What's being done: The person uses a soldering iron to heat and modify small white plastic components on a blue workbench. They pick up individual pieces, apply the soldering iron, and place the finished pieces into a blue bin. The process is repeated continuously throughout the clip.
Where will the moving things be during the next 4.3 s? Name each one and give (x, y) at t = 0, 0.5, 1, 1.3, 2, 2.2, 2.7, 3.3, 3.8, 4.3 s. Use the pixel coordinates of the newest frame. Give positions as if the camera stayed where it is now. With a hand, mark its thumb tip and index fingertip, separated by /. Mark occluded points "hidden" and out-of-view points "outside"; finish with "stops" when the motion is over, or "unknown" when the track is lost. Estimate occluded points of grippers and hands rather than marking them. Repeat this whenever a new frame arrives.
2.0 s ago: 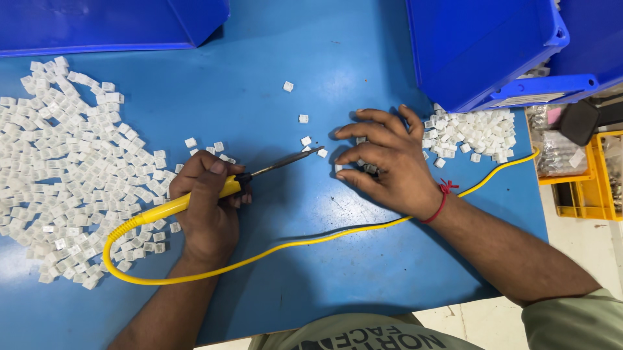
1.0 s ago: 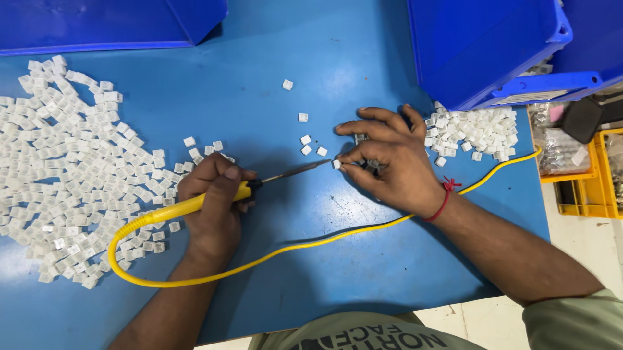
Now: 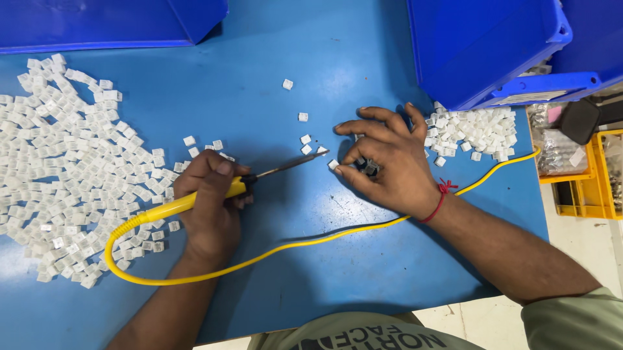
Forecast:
small white plastic piece: (333, 165) (331, 166) (335, 166) (335, 166) (317, 150) stops
left hand: (223, 168)/(234, 178) (219, 168)/(233, 177) (234, 173)/(242, 183) (236, 175)/(245, 186) (213, 166)/(225, 175) stops
right hand: (339, 173)/(350, 169) (338, 177)/(345, 169) (341, 175)/(344, 170) (342, 174)/(344, 170) (335, 183)/(355, 177) (338, 180)/(363, 181) (352, 163)/(355, 127) (351, 170)/(345, 148) (345, 164)/(343, 156) (345, 173)/(342, 161)

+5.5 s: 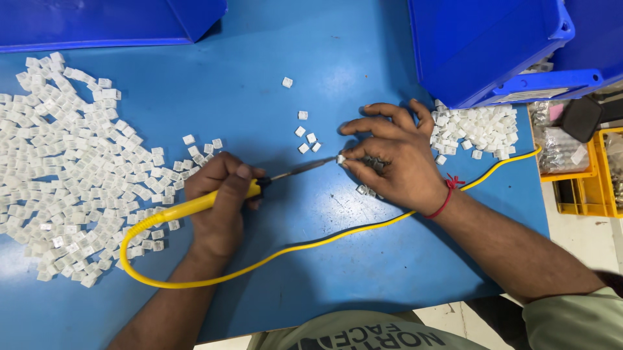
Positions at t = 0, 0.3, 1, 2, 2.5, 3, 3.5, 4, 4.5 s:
yellow soldering iron: (224, 195) (215, 192) (221, 196) (211, 191) (208, 191) (210, 191) (233, 195) (238, 197) (222, 191)
small white plastic piece: (341, 158) (340, 159) (339, 160) (321, 143) stops
small white plastic piece: hidden hidden hidden hidden (357, 150) (345, 155) stops
left hand: (243, 169)/(252, 183) (230, 165)/(243, 176) (238, 170)/(247, 182) (223, 164)/(236, 174) (220, 164)/(231, 173) (222, 165)/(234, 175) (256, 169)/(263, 182) (261, 171)/(264, 184) (241, 161)/(254, 174)
right hand: (344, 169)/(351, 164) (345, 168)/(346, 158) (345, 169)/(349, 163) (341, 175)/(351, 163) (357, 157)/(360, 145) (348, 162)/(345, 155) (350, 159)/(351, 156) (348, 160)/(351, 157) (346, 165)/(354, 159)

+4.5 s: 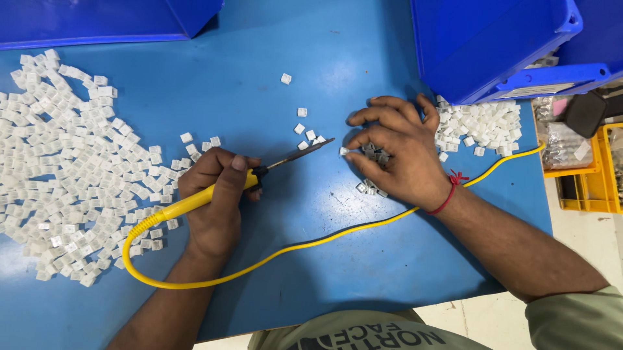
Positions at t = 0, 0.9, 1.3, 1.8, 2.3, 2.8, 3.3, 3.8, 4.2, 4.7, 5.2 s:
yellow soldering iron: (221, 189) (232, 195) (216, 188) (213, 187) (214, 186) (228, 192) (232, 194) (215, 187) (219, 189) (229, 191) (211, 185)
small white plastic piece: (344, 151) (345, 152) (317, 105) stops
left hand: (241, 158)/(254, 171) (256, 167)/(262, 181) (233, 158)/(247, 171) (226, 158)/(239, 168) (228, 159)/(241, 169) (248, 165)/(256, 178) (255, 166)/(261, 181) (230, 156)/(243, 167) (238, 160)/(249, 173) (253, 163)/(257, 181) (226, 156)/(239, 168)
right hand: (348, 162)/(356, 156) (350, 160)/(354, 157) (346, 167)/(353, 154) (365, 149)/(365, 130) (357, 157)/(355, 144) (350, 159)/(351, 155) (349, 159)/(352, 154) (346, 162)/(350, 154) (347, 162)/(349, 154) (348, 160)/(352, 154) (345, 169)/(351, 154)

